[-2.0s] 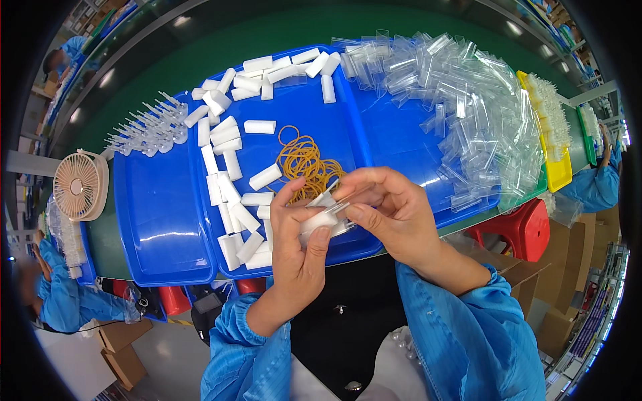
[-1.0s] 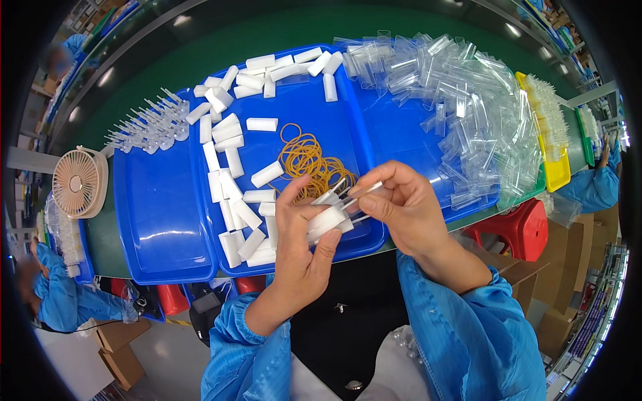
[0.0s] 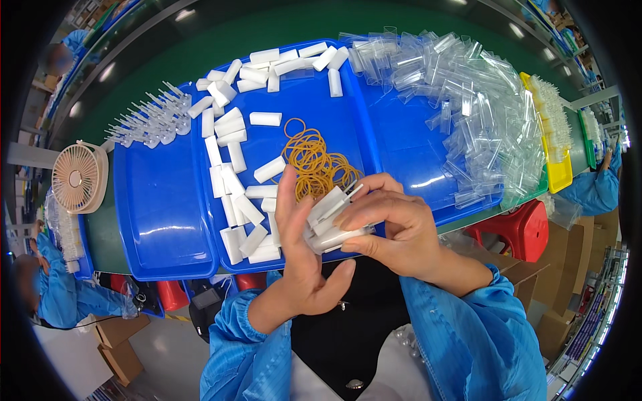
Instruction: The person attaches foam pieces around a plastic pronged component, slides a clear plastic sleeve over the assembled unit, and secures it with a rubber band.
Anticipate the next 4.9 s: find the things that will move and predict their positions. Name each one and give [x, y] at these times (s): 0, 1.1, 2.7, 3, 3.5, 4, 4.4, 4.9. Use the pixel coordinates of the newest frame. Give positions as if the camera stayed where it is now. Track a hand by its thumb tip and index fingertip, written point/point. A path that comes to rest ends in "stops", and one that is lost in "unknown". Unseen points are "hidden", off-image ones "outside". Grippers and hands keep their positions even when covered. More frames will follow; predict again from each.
clear plastic sleeve: hidden hidden hidden hidden [404, 174] [409, 176] [376, 195] [370, 195]
left hand: [339, 249]/[308, 194] [332, 227]/[333, 204] [339, 225]/[333, 211] stops
right hand: [344, 253]/[345, 232] [347, 230]/[341, 196] [460, 180]/[459, 174] [441, 173]/[436, 154] [413, 180]/[411, 169] [407, 178]/[401, 145] [380, 190]/[364, 165] [368, 195]/[364, 173]

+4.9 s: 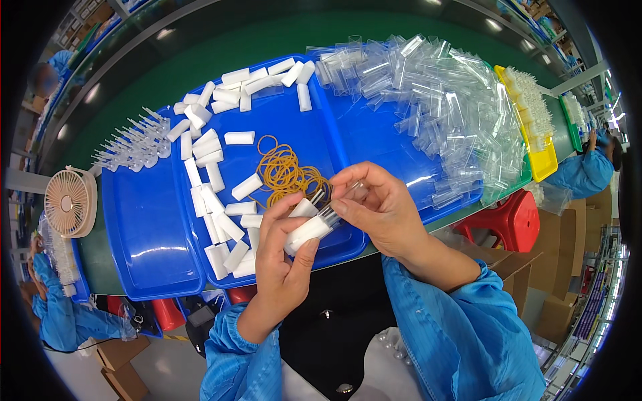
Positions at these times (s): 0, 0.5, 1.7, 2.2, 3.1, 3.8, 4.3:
pronged plastic component with white foam pieces: [308, 225] [301, 225] [304, 224] [307, 226] [305, 232] [317, 244] [315, 244]
clear plastic sleeve: [340, 205] [330, 209] [327, 213] [328, 216] [312, 246] hidden hidden
left hand: [317, 239]/[312, 224] [317, 234]/[302, 222] [314, 234]/[305, 224] [318, 238]/[311, 223] [287, 332]/[252, 205] [318, 258]/[313, 238] [316, 257]/[311, 237]
right hand: [337, 205]/[333, 183] [336, 208]/[327, 187] [335, 215]/[325, 183] [333, 222]/[333, 199] [325, 255]/[322, 234] [411, 156]/[422, 139] [420, 147]/[430, 131]

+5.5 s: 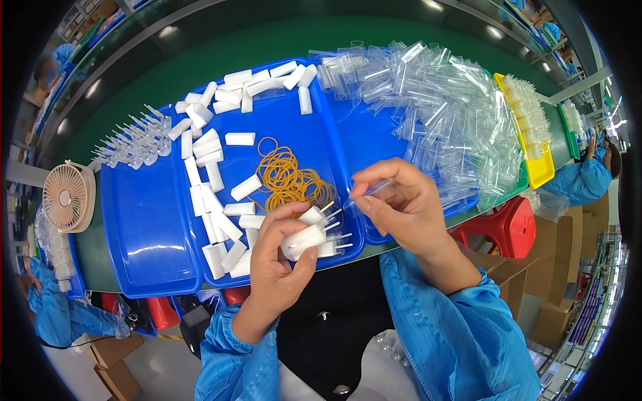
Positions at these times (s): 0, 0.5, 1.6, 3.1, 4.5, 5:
clear plastic sleeve: [368, 196] [372, 202] [341, 214] [332, 221] stops
left hand: [315, 251]/[310, 229] [317, 252]/[310, 230] [319, 240]/[307, 226] stops
right hand: [361, 204]/[354, 180] [363, 202]/[354, 162] [338, 217]/[329, 196] [335, 227]/[334, 210] [333, 219]/[327, 204] [341, 225]/[340, 197]

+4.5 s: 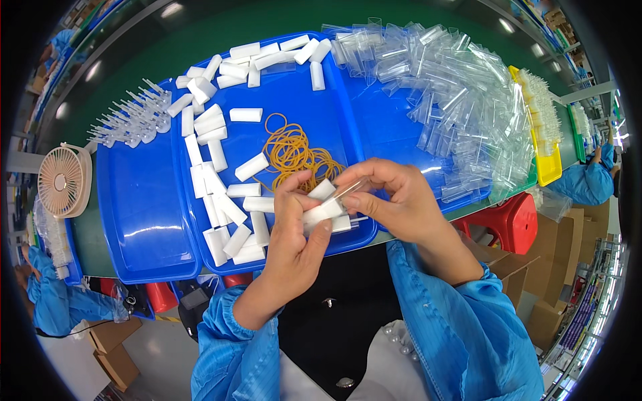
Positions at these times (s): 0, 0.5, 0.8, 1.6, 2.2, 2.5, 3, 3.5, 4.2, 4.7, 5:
pronged plastic component with white foam pieces: [324, 210] [322, 208] [323, 216] [325, 220] [332, 223] [342, 251] [263, 223] [275, 209] [289, 257] [318, 222] [325, 223]
clear plastic sleeve: [343, 197] [341, 200] [328, 219] hidden hidden hidden hidden hidden hidden hidden hidden
yellow rubber band: hidden hidden hidden hidden hidden hidden hidden [307, 171] [333, 211] [304, 267] [303, 196]
left hand: [326, 222]/[321, 205] [326, 221]/[318, 204] [323, 240]/[313, 195] [332, 235]/[321, 205] [347, 249]/[316, 179] [357, 262]/[349, 217] [309, 236]/[279, 207] [305, 221]/[293, 207] [313, 295]/[330, 254] [333, 226]/[263, 157] [342, 239]/[280, 151]
right hand: [344, 203]/[337, 187] [353, 210]/[352, 179] [354, 214]/[353, 193] [350, 238]/[340, 186] [355, 246]/[344, 208] [324, 300]/[305, 218] [315, 189]/[313, 165] [319, 173]/[319, 167] [341, 198]/[338, 196] [331, 332]/[286, 307] [358, 303]/[318, 275]

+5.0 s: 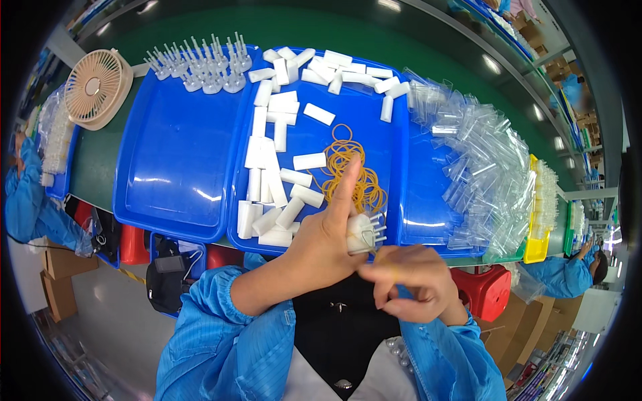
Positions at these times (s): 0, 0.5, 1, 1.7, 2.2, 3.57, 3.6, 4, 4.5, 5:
pronged plastic component with white foam pieces: [362, 233] [363, 257] [350, 216] [348, 214] [353, 214] [358, 210] [358, 210] [357, 213] [357, 212] [354, 209]
yellow rubber band: [351, 204] [379, 201] hidden hidden hidden hidden hidden hidden hidden hidden
clear plastic sleeve: hidden hidden hidden [435, 183] [422, 199] [403, 209] [403, 209] [397, 211] stops
left hand: [367, 251]/[348, 158] [363, 258]/[393, 195] [355, 235]/[342, 192] [355, 228]/[339, 192] [355, 234]/[348, 205] [359, 230]/[358, 209] [360, 230]/[358, 209] [360, 232]/[357, 212] [361, 232]/[356, 211] [360, 227]/[352, 208]
right hand: [382, 305]/[360, 272] [387, 200]/[385, 206] [393, 216]/[396, 197] [431, 193]/[440, 187] [410, 206]/[419, 169] [410, 211]/[411, 178] [407, 212]/[409, 178] [400, 215]/[399, 180] stops

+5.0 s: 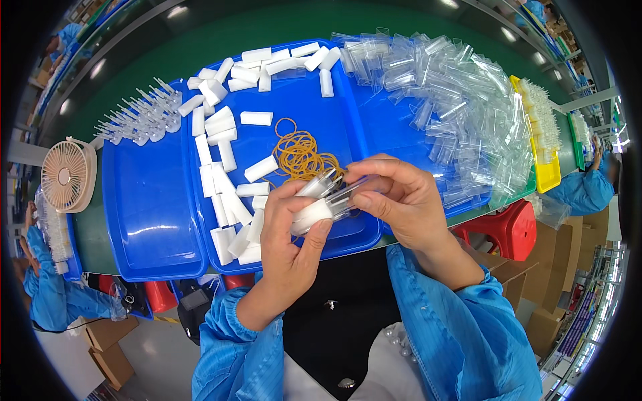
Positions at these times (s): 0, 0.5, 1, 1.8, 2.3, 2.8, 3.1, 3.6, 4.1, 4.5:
clear plastic sleeve: [355, 194] [351, 195] [349, 198] [347, 200] [381, 180] [366, 190] [373, 188] [353, 193] [349, 191] [341, 193]
right hand: [359, 199]/[351, 163] [354, 200]/[351, 164] [353, 201]/[345, 175] [352, 206]/[350, 172] [385, 178]/[379, 143] [372, 196]/[383, 167] [381, 186]/[388, 159] [351, 196]/[361, 173] [357, 191]/[358, 168] [350, 195]/[359, 171]

